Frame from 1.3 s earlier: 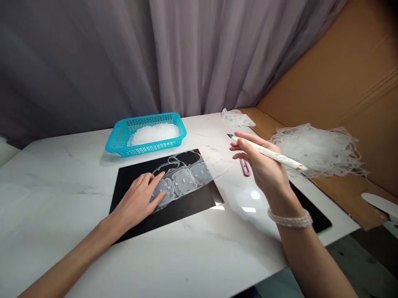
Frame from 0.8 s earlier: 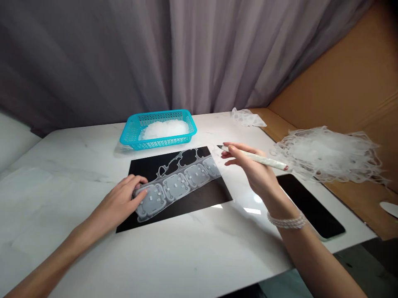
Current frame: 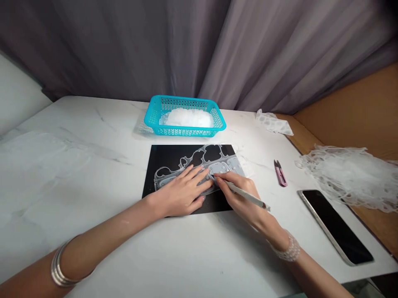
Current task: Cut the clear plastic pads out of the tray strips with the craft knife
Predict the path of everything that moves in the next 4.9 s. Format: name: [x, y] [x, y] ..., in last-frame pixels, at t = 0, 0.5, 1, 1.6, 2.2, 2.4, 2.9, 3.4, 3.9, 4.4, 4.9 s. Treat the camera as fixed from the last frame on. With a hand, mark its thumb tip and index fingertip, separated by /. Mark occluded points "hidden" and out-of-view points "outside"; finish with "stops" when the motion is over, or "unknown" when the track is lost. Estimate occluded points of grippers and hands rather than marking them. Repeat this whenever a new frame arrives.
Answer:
white craft knife: [240, 192] [239, 217] [219, 208] [330, 176] [335, 244] [290, 185] [267, 180] [257, 180] [287, 169] [298, 176] [296, 179]
clear plastic tray strip: [198, 171] [200, 172] [198, 170] [202, 172] [206, 174] [206, 174] [206, 174] [203, 175] [213, 186] [212, 190] [212, 190]
clear plastic pad: [218, 169] [218, 169] [220, 169] [275, 164] [234, 182] [232, 185] [229, 176] [232, 175] [234, 174] [245, 159] [230, 170]
left hand: [203, 196]/[211, 182] [203, 195]/[211, 178] [202, 195]/[208, 178] [202, 196]/[211, 178] [239, 179]/[238, 174] [238, 183]/[237, 179] [235, 179]/[233, 177] [238, 175]/[240, 175] [233, 155]/[238, 155] [214, 147]/[216, 150] [211, 146]/[228, 150]
right hand: [218, 177]/[212, 179] [220, 190]/[212, 191] [212, 184]/[203, 173] [295, 160]/[288, 160] [309, 215]/[251, 184] [270, 170]/[269, 184] [241, 175]/[257, 176] [243, 171]/[254, 173] [259, 156]/[274, 164] [258, 156]/[276, 169] [261, 159]/[274, 171]

